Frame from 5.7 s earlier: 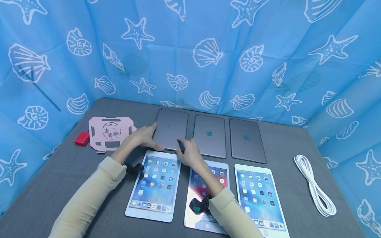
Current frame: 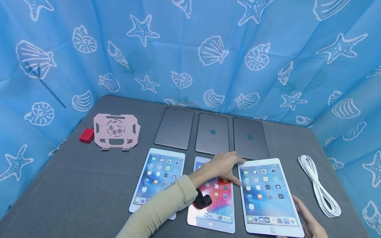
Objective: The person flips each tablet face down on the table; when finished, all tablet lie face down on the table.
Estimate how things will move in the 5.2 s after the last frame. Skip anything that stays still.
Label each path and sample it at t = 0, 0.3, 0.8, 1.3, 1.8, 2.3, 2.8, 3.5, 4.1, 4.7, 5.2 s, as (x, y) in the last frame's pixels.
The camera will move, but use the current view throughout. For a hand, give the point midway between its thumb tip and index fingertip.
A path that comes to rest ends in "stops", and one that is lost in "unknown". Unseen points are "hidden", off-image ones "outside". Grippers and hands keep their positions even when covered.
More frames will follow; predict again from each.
white and gold tablet with blue wallpaper: (268, 196) (268, 194) (268, 193) (266, 193) (262, 192) (256, 190) (251, 189) (247, 190) (253, 194) (258, 197) (259, 198)
left hand: (248, 173) (249, 173) (252, 174) (258, 171) (265, 162) (261, 159) (257, 156) (250, 161) (246, 167) (248, 173) (249, 174)
right hand: (293, 213) (288, 211) (286, 211) (277, 208) (271, 209) (256, 208) (251, 212) (249, 212) (258, 216) (267, 218) (271, 221)

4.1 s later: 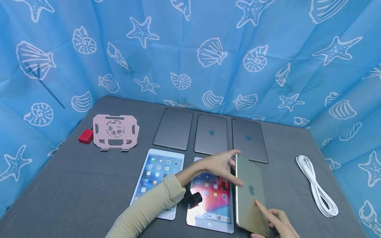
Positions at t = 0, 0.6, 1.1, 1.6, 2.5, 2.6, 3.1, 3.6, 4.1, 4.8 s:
white and gold tablet with blue wallpaper: (251, 194) (256, 197) stops
left hand: (245, 167) (246, 173) (247, 174) (248, 175) (248, 176) (249, 176) (249, 177) (234, 178) (209, 164) (202, 165)
right hand: (257, 216) (266, 218) (269, 221) unknown

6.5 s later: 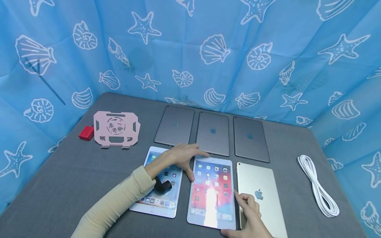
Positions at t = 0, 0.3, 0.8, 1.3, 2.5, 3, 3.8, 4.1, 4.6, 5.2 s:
white and gold tablet with red wallpaper: (212, 191) (214, 189) (218, 188) (224, 188) (226, 187) (224, 186) (217, 184) (214, 185) (212, 185) (209, 185)
left hand: (207, 168) (208, 168) (212, 168) (221, 169) (232, 165) (232, 151) (229, 152) (225, 152) (218, 153) (209, 156)
right hand: (231, 209) (233, 205) (235, 201) (238, 201) (232, 200) (226, 202) (217, 204) (216, 205) (214, 207) (213, 210)

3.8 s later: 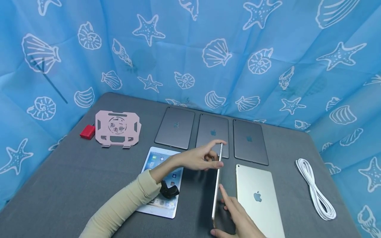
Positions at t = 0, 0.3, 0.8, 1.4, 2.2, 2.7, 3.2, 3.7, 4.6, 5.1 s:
white and gold tablet with red wallpaper: (217, 185) (214, 186) (212, 186) (209, 186) (207, 186) (208, 189) stops
left hand: (230, 153) (226, 153) (218, 154) (209, 157) (204, 162) (205, 168) (206, 167) (207, 167) (177, 164) (157, 157)
right hand: (217, 205) (216, 205) (213, 208) (212, 210) (217, 212) (218, 215) (218, 215) (218, 215) (195, 207) (177, 211)

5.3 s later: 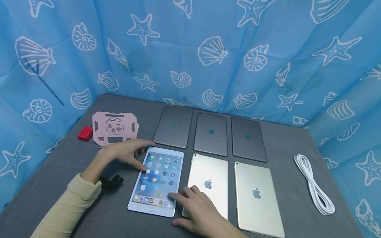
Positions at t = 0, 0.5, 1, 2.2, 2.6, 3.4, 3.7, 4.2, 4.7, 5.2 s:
white and gold tablet with blue wallpaper: (157, 180) (157, 180) (157, 180) (156, 178) (160, 172) (167, 171) (170, 169) (164, 169) (162, 169) (157, 169)
left hand: (155, 158) (158, 159) (158, 159) (157, 157) (160, 154) (170, 156) (174, 155) (174, 143) (169, 141) (160, 142)
right hand: (172, 210) (168, 209) (167, 208) (169, 199) (174, 185) (173, 183) (170, 182) (166, 190) (167, 196) (166, 198)

